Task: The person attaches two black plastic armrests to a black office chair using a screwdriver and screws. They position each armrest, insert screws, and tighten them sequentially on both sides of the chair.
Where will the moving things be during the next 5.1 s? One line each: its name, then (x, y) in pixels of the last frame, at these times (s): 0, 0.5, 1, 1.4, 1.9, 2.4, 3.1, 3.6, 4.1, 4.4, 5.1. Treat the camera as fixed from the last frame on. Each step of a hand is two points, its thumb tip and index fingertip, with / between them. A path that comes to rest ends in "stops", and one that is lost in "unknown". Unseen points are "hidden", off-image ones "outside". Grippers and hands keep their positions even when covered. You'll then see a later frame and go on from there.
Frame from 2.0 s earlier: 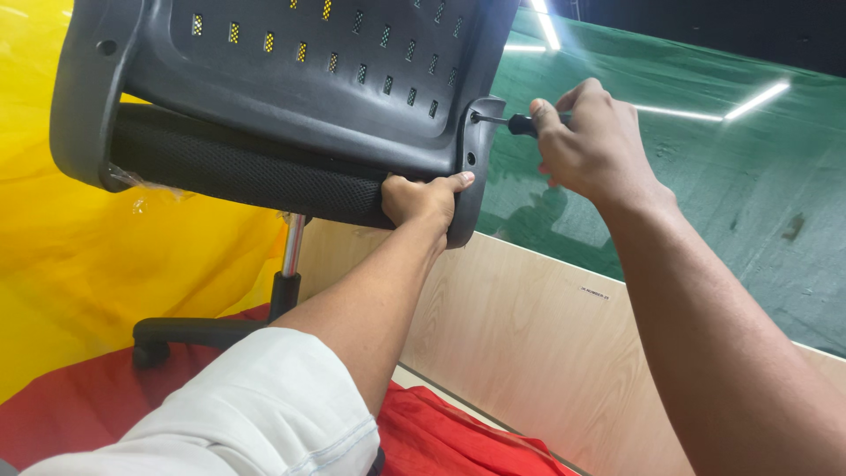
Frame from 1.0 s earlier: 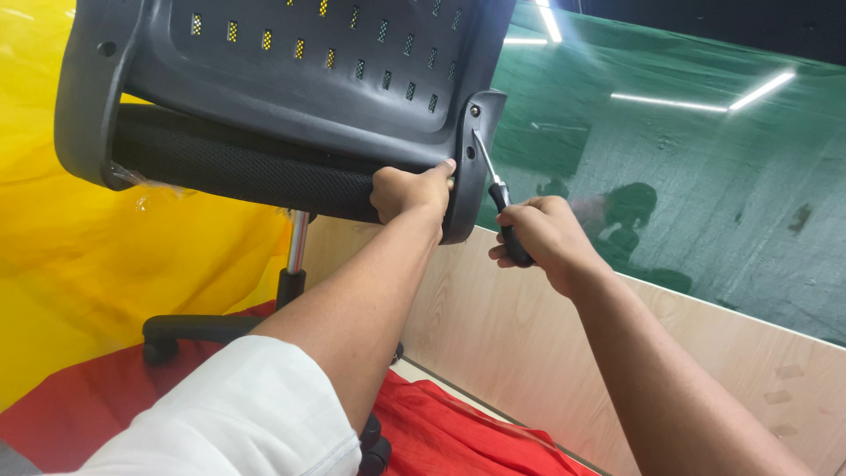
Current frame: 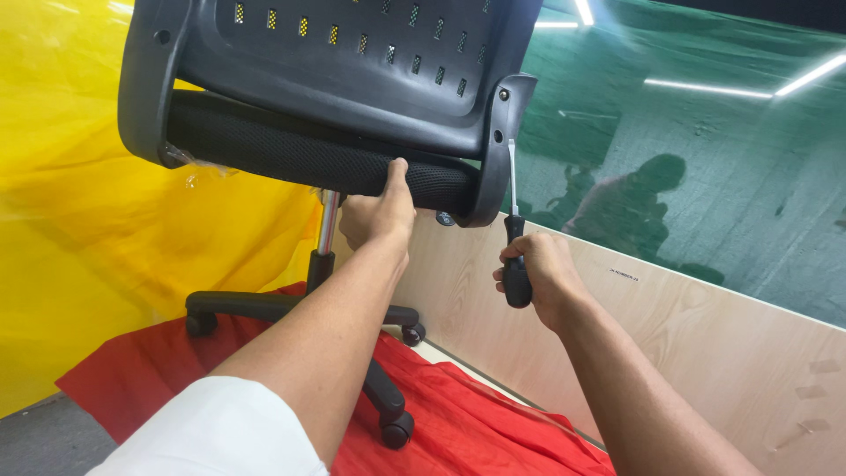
black-handled screwdriver: (514, 229) (538, 254) (527, 258) (504, 253) (479, 259) (485, 261) (503, 292) (541, 359) (559, 467) outside outside
black office chair: (328, 138) (319, 147) (319, 148) (323, 145) (316, 146) (316, 148) (307, 167) stops
left hand: (401, 162)/(402, 205) (376, 164)/(378, 208) (372, 168)/(374, 214) (377, 168)/(364, 207) (376, 170)/(374, 214) (373, 172)/(370, 215) (376, 222)/(391, 256) (444, 338)/(442, 359) (464, 426)/(454, 439) (456, 468)/outside (440, 475)/outside
right hand: (514, 248)/(507, 253) (527, 268)/(520, 274) (521, 263)/(513, 272) (513, 259)/(510, 268) (507, 268)/(504, 277) (516, 271)/(512, 279) (528, 306)/(527, 312) (552, 371)/(556, 379) outside outside outside

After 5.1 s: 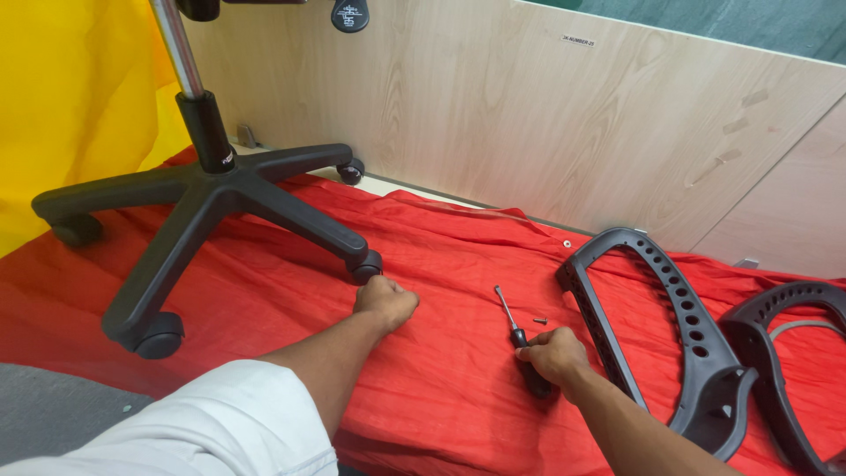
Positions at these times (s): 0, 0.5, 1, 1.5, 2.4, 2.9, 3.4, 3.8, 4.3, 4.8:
black-handled screwdriver: (520, 341) (528, 360) (528, 360) (528, 360) (528, 360) (528, 360) (528, 360) (528, 360) hidden hidden
black office chair: (202, 119) (202, 119) (202, 119) (202, 119) (202, 119) (202, 119) (202, 119) outside outside outside
left hand: (405, 302)/(403, 311) (405, 262)/(405, 272) (356, 162)/(351, 169) (226, 69)/(232, 71) outside outside outside outside outside outside
right hand: (521, 353)/(526, 351) (518, 281)/(512, 283) (479, 185)/(471, 184) (406, 109)/(400, 105) (380, 36)/(376, 20) outside outside outside outside outside

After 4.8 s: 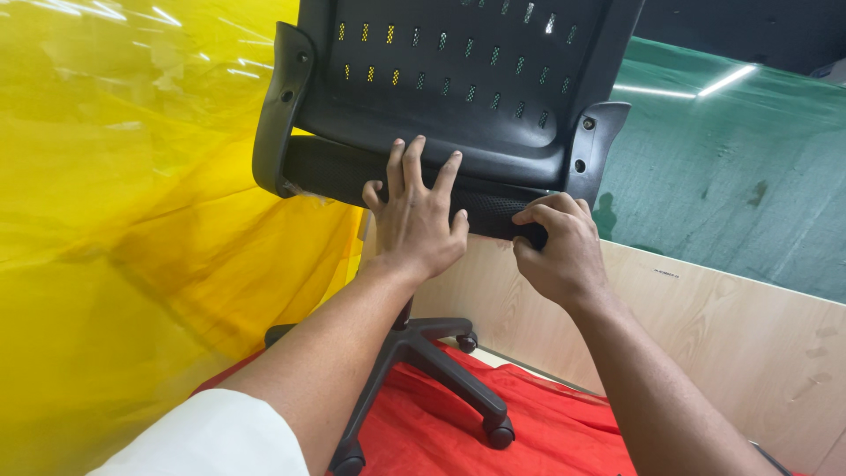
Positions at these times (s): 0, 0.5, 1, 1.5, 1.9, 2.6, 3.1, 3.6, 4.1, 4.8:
black office chair: (430, 153) (438, 153) (441, 151) (443, 145) (439, 143) (434, 134) (429, 137) (435, 138) stops
left hand: (456, 219)/(453, 155) (463, 231)/(470, 163) (457, 233)/(470, 162) (459, 226)/(472, 161) (463, 219)/(471, 157) (466, 179)/(467, 123) (468, 177)/(464, 125) (463, 178)/(459, 130) (450, 195)/(454, 136) (451, 194)/(456, 134)
right hand: (524, 243)/(519, 222) (538, 240)/(535, 227) (513, 235)/(519, 190) (488, 231)/(500, 168) (495, 224)/(506, 160) (500, 189)/(517, 135) (494, 164)/(519, 134) (500, 168)/(518, 138) (498, 188)/(516, 146) (497, 198)/(516, 144)

